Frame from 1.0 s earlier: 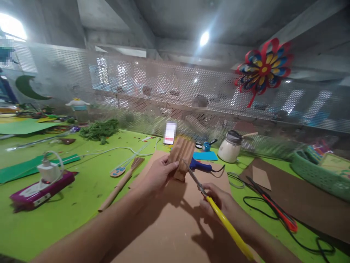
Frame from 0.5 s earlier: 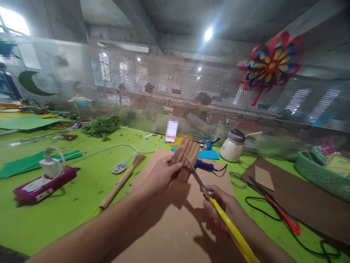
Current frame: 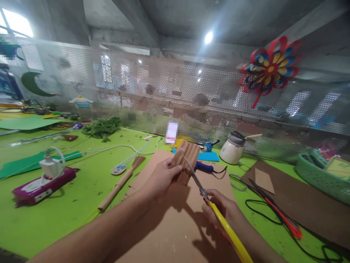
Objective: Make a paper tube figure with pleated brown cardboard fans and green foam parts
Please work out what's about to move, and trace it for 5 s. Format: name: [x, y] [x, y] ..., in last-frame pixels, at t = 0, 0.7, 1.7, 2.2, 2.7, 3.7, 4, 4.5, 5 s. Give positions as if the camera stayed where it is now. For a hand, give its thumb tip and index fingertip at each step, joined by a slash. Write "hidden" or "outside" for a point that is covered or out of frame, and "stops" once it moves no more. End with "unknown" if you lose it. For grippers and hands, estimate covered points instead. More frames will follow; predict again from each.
pleated brown cardboard piece: [185, 161] [185, 163] [185, 164] [185, 165] [184, 162] [204, 216] [190, 230] [198, 223] [198, 226]
large scissors with yellow and red handles: [209, 202] [210, 203] [212, 206] [212, 206] [212, 206] [261, 221] stops
left hand: [187, 167]/[187, 164] [187, 169]/[187, 163] [190, 172]/[188, 163] [190, 173]/[188, 164] [190, 171]/[188, 163] [208, 229]/[203, 210] [196, 232]/[192, 208] [196, 249]/[210, 240] [196, 246]/[203, 228]
right hand: [199, 205]/[200, 199] [201, 205]/[201, 201] [202, 206]/[201, 201] [203, 205]/[201, 202] [199, 208]/[200, 203] [233, 215]/[222, 203] [204, 240]/[195, 232] [209, 248]/[197, 225] outside/[193, 242]

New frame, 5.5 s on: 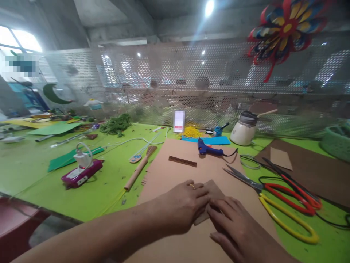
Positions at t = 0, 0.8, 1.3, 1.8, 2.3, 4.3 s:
pleated brown cardboard piece: [208, 199] [210, 195] [205, 189] [202, 191] [204, 190] [209, 187]
left hand: [205, 214]/[212, 205] [207, 207]/[213, 201] [204, 216]/[216, 214] [208, 214]/[224, 214] [206, 212]/[215, 211] [204, 203]/[216, 205]
right hand: [215, 231]/[206, 215] [211, 229]/[210, 223] [214, 218]/[208, 210] [210, 194]/[206, 191] [218, 197]/[212, 197] [217, 192]/[216, 194]

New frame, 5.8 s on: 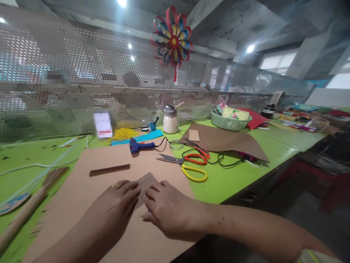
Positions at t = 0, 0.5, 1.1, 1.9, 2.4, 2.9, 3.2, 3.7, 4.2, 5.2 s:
pleated brown cardboard piece: [143, 188] [137, 194] [137, 186] [136, 163] [127, 160] [112, 148] [118, 147] [120, 145] [117, 146] [118, 148]
large scissors with yellow and red handles: [184, 163] [184, 163] [184, 163] [184, 166] [188, 159] [144, 178] stops
left hand: [136, 198]/[142, 196] [134, 192]/[127, 192] [139, 183]/[131, 185] [137, 167]/[139, 164] [123, 160]/[128, 160] [104, 148]/[115, 147] [112, 148]/[119, 150] [112, 148]/[119, 149] [112, 147]/[120, 146] [113, 149]/[119, 144]
right hand: [143, 220]/[148, 207] [143, 222]/[147, 208] [156, 197]/[158, 195] [200, 174]/[185, 160] [191, 169]/[182, 158] [134, 185]/[139, 180] [131, 184]/[138, 183] [135, 184]/[139, 183] [131, 184]/[138, 182] [133, 186]/[138, 185]

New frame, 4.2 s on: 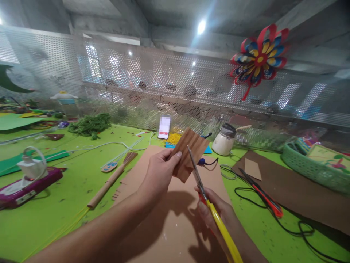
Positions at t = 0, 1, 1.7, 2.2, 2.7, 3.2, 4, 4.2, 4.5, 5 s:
pleated brown cardboard piece: [189, 154] [188, 156] [187, 157] [186, 158] [192, 167] [193, 168] [191, 170] [192, 170] [195, 174] [194, 175]
left hand: [185, 154]/[189, 155] [184, 155]/[189, 152] [184, 156]/[188, 156] [183, 156]/[186, 156] [190, 165]/[191, 168] [190, 166]/[191, 169] [189, 168]/[188, 168] [190, 169]/[189, 170] [192, 171]/[192, 173] [192, 171]/[192, 174]
right hand: [195, 200]/[193, 196] [194, 203]/[193, 200] [199, 203]/[192, 199] [198, 204]/[194, 210] [202, 201]/[193, 199] stops

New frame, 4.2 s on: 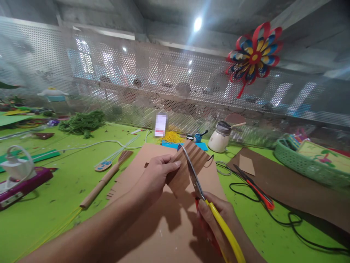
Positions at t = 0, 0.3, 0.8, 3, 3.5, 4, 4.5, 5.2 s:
pleated brown cardboard piece: [187, 167] [190, 171] [190, 172] hidden [170, 160] [179, 174] [198, 160] [190, 175]
large scissors with yellow and red handles: [206, 201] [206, 200] [206, 201] [219, 192] [215, 192] [226, 188] stops
right hand: [196, 199]/[189, 197] [197, 198]/[189, 197] [196, 197]/[188, 196] [221, 196]/[219, 184] [215, 192]/[211, 190] [190, 180]/[190, 183] [206, 169]/[208, 176] [198, 180]/[203, 191]

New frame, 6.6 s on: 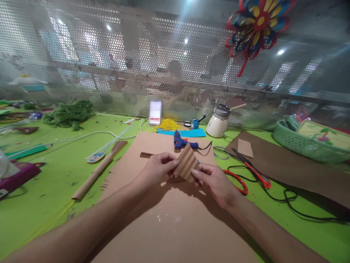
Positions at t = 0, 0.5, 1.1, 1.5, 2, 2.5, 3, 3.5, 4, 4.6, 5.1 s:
pleated brown cardboard piece: [186, 162] [185, 163] [185, 165] [187, 162] [186, 166] [187, 157] [192, 167] [191, 172] [192, 173] [193, 179] [191, 171]
left hand: [181, 162]/[179, 166] [180, 161]/[177, 164] [180, 160]/[180, 163] [179, 162]/[183, 159] [182, 163]/[179, 176] [180, 158]/[178, 170] [183, 165]/[188, 165] [182, 169]/[188, 172] [184, 174]/[191, 177] [185, 174]/[187, 181] [184, 171]/[193, 171]
right hand: [192, 170]/[193, 178] [190, 172]/[191, 179] [189, 173]/[190, 182] [190, 171]/[191, 178] [189, 171]/[191, 181] [195, 164]/[191, 163] [192, 168]/[190, 170] [188, 169]/[188, 174] [193, 165]/[192, 170] [200, 165]/[199, 171] [191, 170]/[190, 178]

